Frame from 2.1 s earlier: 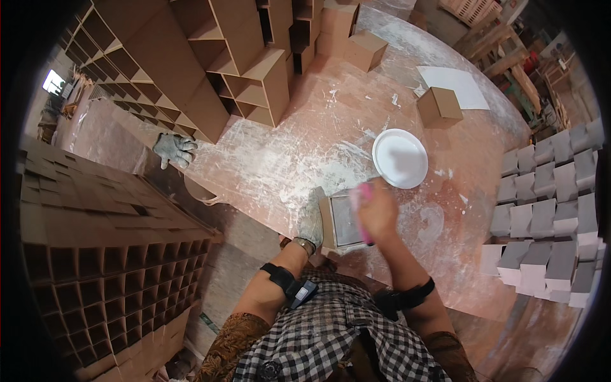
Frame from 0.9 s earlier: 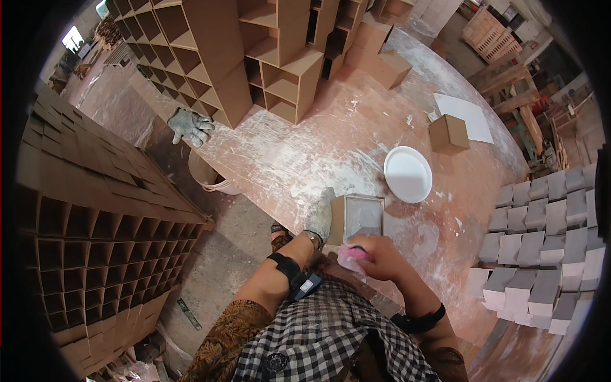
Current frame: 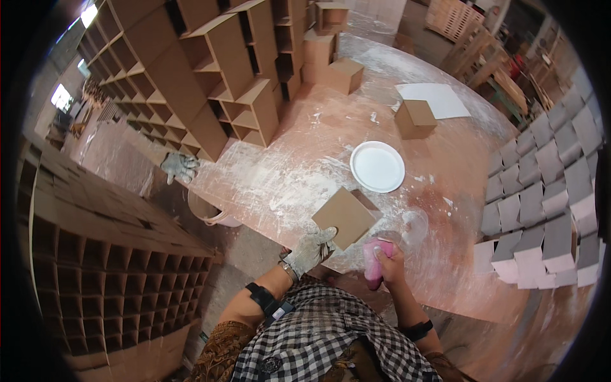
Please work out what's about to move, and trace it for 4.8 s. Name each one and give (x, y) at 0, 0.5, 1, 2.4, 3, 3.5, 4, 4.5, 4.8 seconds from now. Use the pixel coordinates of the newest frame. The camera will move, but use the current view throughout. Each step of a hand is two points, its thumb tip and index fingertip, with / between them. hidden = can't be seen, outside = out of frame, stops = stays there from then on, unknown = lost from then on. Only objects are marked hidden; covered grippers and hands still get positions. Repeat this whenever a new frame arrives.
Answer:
small open fiberboard box: (347, 217) (344, 205) (345, 202) (338, 215) (343, 230) (347, 226) (350, 222) stops
pink sponge: (375, 261) (371, 251) (377, 244) (397, 187) (400, 187) (399, 206) (370, 208) (369, 196) (361, 231)
left hand: (328, 226)/(336, 226) (332, 202)/(340, 201) (342, 194)/(349, 197) (316, 213)/(327, 210) (332, 239)/(338, 231) (336, 233)/(342, 232) (340, 233)/(344, 230) stops
right hand: (374, 250)/(376, 241) (373, 238)/(373, 231) (376, 232)/(378, 224) (394, 175)/(396, 173) (396, 173)/(399, 172) (398, 197)/(399, 186) (374, 211)/(371, 196) (376, 206)/(369, 189) (369, 228)/(357, 215)

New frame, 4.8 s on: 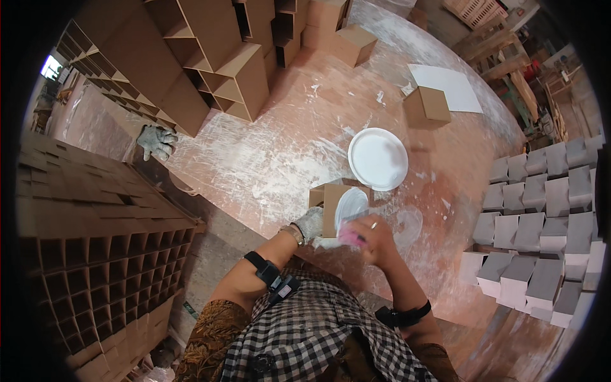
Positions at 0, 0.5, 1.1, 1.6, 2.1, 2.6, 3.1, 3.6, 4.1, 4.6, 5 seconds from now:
pink sponge: (351, 236) (356, 222) (373, 186) (370, 190) (364, 205) (363, 218) (364, 220) (361, 212) (339, 209) (355, 189) (344, 261)
left hand: (329, 224)/(333, 217) (339, 225)/(339, 218) (362, 223)/(359, 212) (360, 220)/(359, 212) (358, 226)/(360, 216) (353, 224)/(353, 212) (347, 226)/(349, 215) (349, 222)/(352, 216) (347, 216)/(353, 210) (345, 217)/(351, 211) (343, 223)/(349, 216)
right hand: (360, 232)/(349, 218) (364, 220)/(356, 205) (374, 193)/(375, 180) (371, 197)/(369, 184) (371, 211)/(368, 197) (366, 222)/(364, 208) (366, 223)/(365, 210) (364, 220)/(362, 206) (348, 214)/(341, 200) (360, 195)/(356, 178) (350, 263)/(344, 250)

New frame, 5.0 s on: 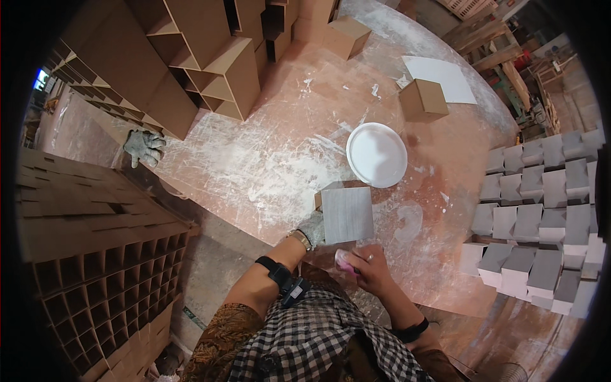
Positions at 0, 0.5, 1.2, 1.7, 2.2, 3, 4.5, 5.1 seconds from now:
small open fiberboard box: (346, 214) (339, 215) (338, 216) (348, 209) (328, 214) (325, 218) (329, 183) (328, 184)
pink sponge: (347, 262) (348, 199) (322, 186) (350, 237) (354, 197) (359, 204) (368, 242) (336, 230)
left hand: (341, 221)/(347, 213) (344, 218)/(350, 211) (348, 217)/(353, 208) (350, 219)/(354, 209) (332, 221)/(334, 209) (329, 234)/(334, 212) (332, 202)/(336, 187) (326, 211)/(339, 187)
right hand: (353, 263)/(346, 251) (357, 205)/(349, 192) (337, 192)/(325, 175) (352, 239)/(350, 228) (360, 200)/(355, 182) (364, 211)/(360, 197) (370, 230)/(374, 221) (343, 227)/(341, 219)

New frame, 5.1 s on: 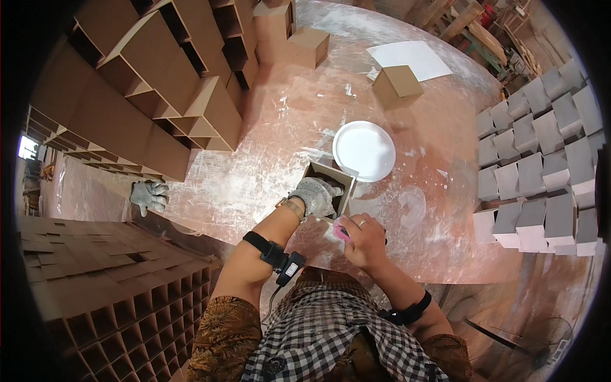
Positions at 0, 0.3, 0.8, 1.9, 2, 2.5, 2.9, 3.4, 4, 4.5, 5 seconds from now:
small open fiberboard box: (327, 190) (326, 191) (327, 192) (306, 205) (304, 204) (305, 207) (310, 207) (317, 206) (314, 205) (315, 204) (312, 208)
pink sponge: (342, 231) (351, 195) (350, 186) (349, 218) (330, 217) (323, 236) (321, 223) (321, 231) (311, 174) (326, 166) (334, 191)
left hand: (331, 216)/(339, 191) (331, 215)/(336, 193) (333, 213)/(339, 190) (305, 222)/(304, 198) (306, 222)/(305, 199) (310, 221)/(311, 200) (314, 216)/(312, 198) (317, 218)/(317, 199) (316, 209)/(320, 197) (318, 216)/(319, 197) (315, 218)/(316, 199)
right hand: (348, 227)/(344, 220) (352, 194)/(354, 186) (358, 190)/(353, 179) (349, 220)/(349, 203) (336, 222)/(327, 205) (332, 235)/(316, 221) (328, 220)/(317, 207) (327, 226)/(316, 215) (311, 173)/(311, 158) (328, 168)/(328, 155) (339, 191)/(338, 179)

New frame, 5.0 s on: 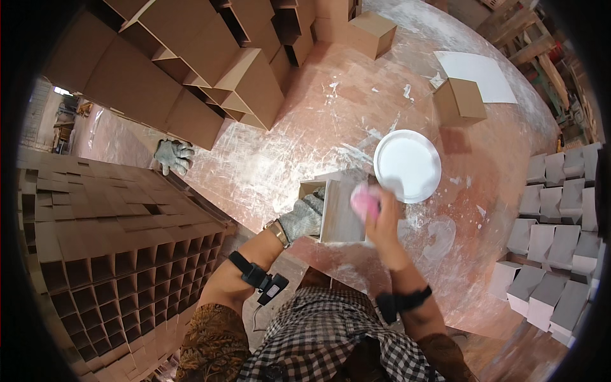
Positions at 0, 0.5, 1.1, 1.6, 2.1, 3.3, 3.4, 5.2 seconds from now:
pink sponge: (364, 202) (340, 243) (356, 188) (353, 170) (345, 168) (357, 264) (365, 254) (403, 241)
left hand: (336, 222)/(343, 201) (341, 219)/(345, 198) (346, 218)/(353, 200) (348, 217)/(355, 203) (343, 215)/(349, 200) (336, 225)/(345, 203) (336, 225)/(345, 203) unknown
right hand: (369, 203)/(371, 190) (349, 237)/(348, 223) (358, 188)/(361, 171) (352, 175)/(356, 157) (343, 174)/(349, 157) (357, 261)/(358, 248) (364, 252)/(367, 238) (402, 242)/(400, 224)

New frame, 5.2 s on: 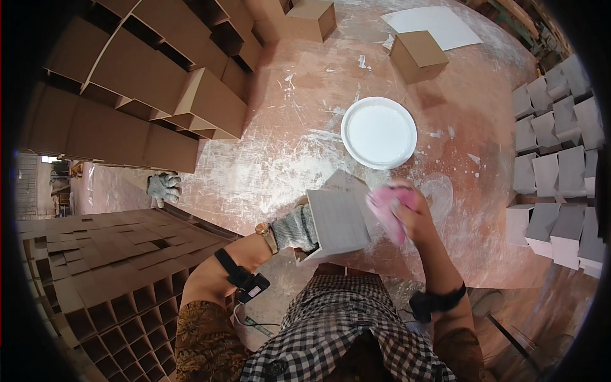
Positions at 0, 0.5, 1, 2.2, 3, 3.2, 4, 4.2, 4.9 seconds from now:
small open fiberboard box: hidden hidden (330, 230) (344, 227) (340, 205) (338, 203) (335, 211) (332, 207) (326, 192)
pink sponge: (390, 209) (325, 232) (358, 186) (375, 249) (322, 180) (318, 175) (344, 197) (390, 196) (404, 223)
right hand: (387, 210)/(382, 192) (327, 234)/(324, 214) (357, 184)/(356, 167) (377, 247)/(370, 229) (333, 178)/(320, 161) (326, 177)/(314, 157) (337, 189)/(330, 181) (395, 171)/(389, 162) (417, 205)/(410, 197)

